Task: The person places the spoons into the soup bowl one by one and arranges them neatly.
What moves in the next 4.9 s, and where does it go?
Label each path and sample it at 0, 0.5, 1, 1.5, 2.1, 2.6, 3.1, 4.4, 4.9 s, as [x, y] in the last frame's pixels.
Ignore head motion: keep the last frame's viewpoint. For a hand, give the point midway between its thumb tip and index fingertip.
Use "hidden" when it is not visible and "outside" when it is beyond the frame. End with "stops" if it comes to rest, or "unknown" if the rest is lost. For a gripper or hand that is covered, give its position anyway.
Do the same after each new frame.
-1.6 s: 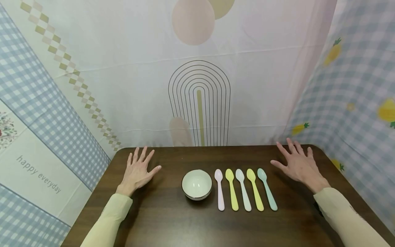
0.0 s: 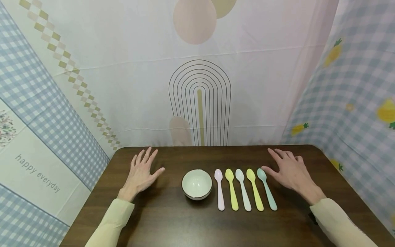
left hand: [162, 159] [163, 159] [168, 162] [175, 166] [185, 170] [191, 178] [194, 183] stops
right hand: [266, 158] [262, 160] [261, 161] [257, 165] [252, 175] [251, 180] [254, 183] [268, 190] [270, 196]

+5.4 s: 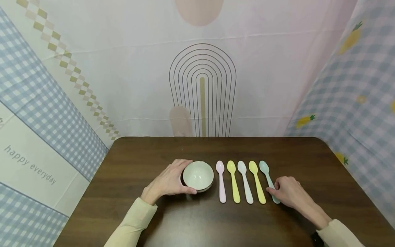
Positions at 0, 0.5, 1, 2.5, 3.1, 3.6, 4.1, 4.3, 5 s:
mint green plastic spoon: [270, 181] [270, 182] [271, 181] [269, 165] [263, 163] [262, 165] [254, 165] [253, 165] [245, 168]
right hand: [274, 191] [274, 191] [277, 190] [275, 171] [269, 168] [267, 167] [260, 167] [258, 168] [250, 170]

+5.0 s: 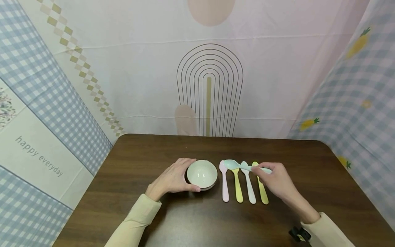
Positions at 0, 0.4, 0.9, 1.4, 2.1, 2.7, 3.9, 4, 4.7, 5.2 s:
mint green plastic spoon: [248, 168] [240, 168] [232, 168] [225, 169] [219, 171] [216, 171] [213, 170] [212, 170] [210, 168] [208, 167]
right hand: [253, 171] [246, 172] [238, 171] [232, 172] [226, 172] [223, 171] [219, 168] [219, 168] [215, 165] [213, 164]

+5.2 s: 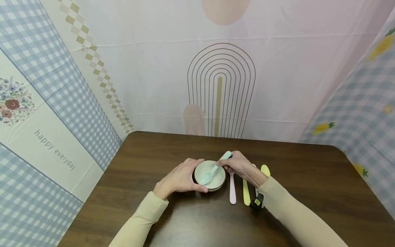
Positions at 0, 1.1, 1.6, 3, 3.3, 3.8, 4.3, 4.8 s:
right hand: [221, 165] [223, 164] [233, 169] [261, 184] [265, 185] [271, 188] [274, 191] [275, 191]

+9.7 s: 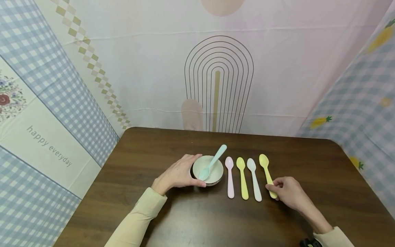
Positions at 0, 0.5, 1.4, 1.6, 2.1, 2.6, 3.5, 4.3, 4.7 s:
yellow plastic spoon: [268, 176] [269, 175] [264, 172] [263, 172] [260, 172] [254, 172] [248, 172] [243, 173] [241, 175]
right hand: [270, 188] [270, 187] [265, 184] [264, 184] [262, 183] [258, 183] [253, 183] [250, 182] [250, 182]

